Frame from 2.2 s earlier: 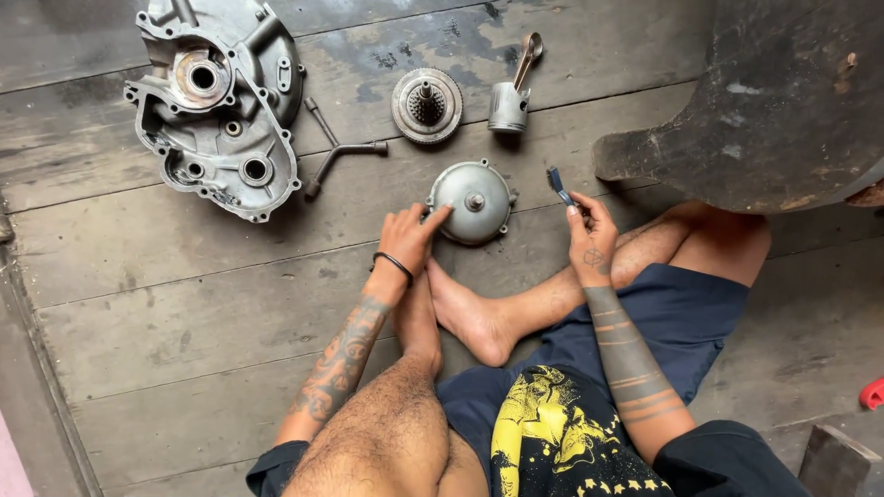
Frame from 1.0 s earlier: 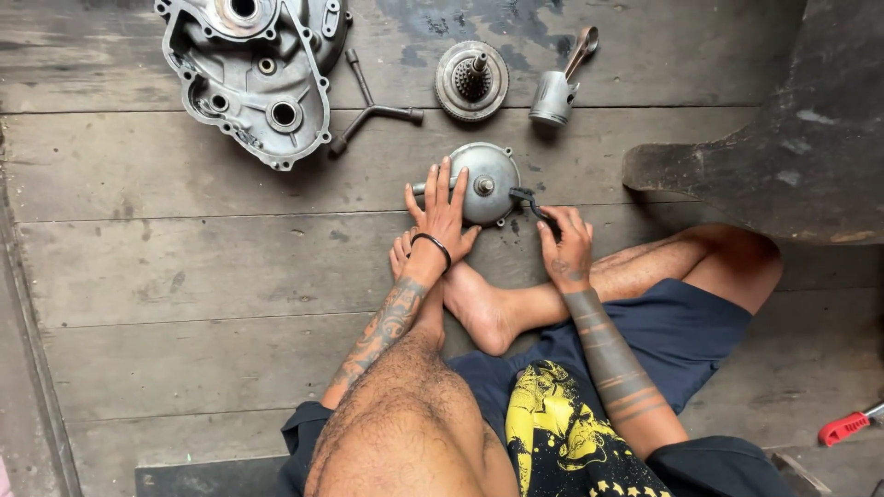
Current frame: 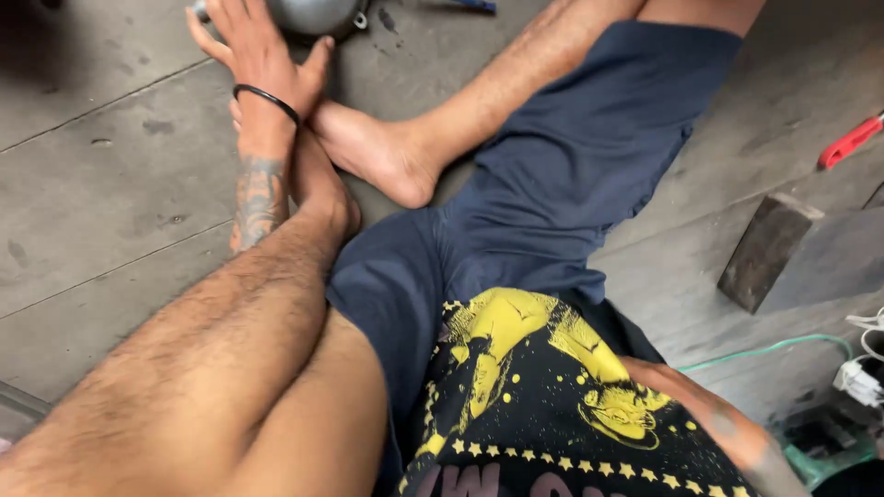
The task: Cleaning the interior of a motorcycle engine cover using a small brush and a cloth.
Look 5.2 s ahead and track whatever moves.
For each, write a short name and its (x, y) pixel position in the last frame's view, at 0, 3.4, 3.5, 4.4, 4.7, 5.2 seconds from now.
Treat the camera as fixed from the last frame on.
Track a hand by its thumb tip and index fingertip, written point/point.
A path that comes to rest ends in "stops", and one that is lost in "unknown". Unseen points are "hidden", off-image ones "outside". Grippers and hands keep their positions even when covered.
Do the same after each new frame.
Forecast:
small dark blue brush: (459, 4) (459, 4) (459, 4) outside outside outside
left hand: (332, 45)/outside (326, 33)/outside (324, 35)/outside (308, 28)/outside stops

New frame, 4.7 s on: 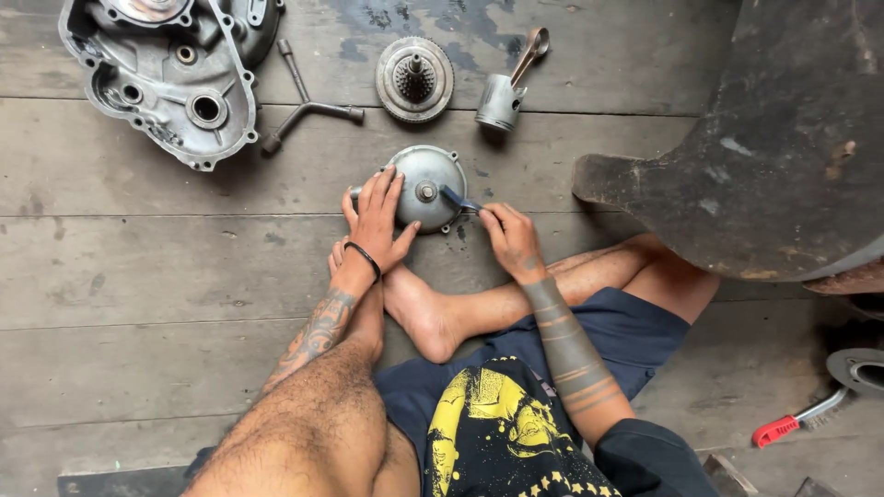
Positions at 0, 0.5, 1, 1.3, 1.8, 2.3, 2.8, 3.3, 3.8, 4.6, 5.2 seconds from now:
small dark blue brush: (475, 208) (491, 198) (487, 200) (488, 196) (490, 194) (483, 199) (485, 201) (479, 214) (499, 201) (493, 201) (479, 213)
right hand: (483, 212)/(479, 217) (500, 204)/(492, 193) (494, 208)/(485, 195) (495, 204)/(487, 190) (496, 203)/(488, 187) (491, 205)/(482, 192) (494, 206)/(486, 194) (473, 216)/(479, 213) (488, 204)/(495, 201) (484, 202)/(491, 201) (466, 216)/(473, 211)

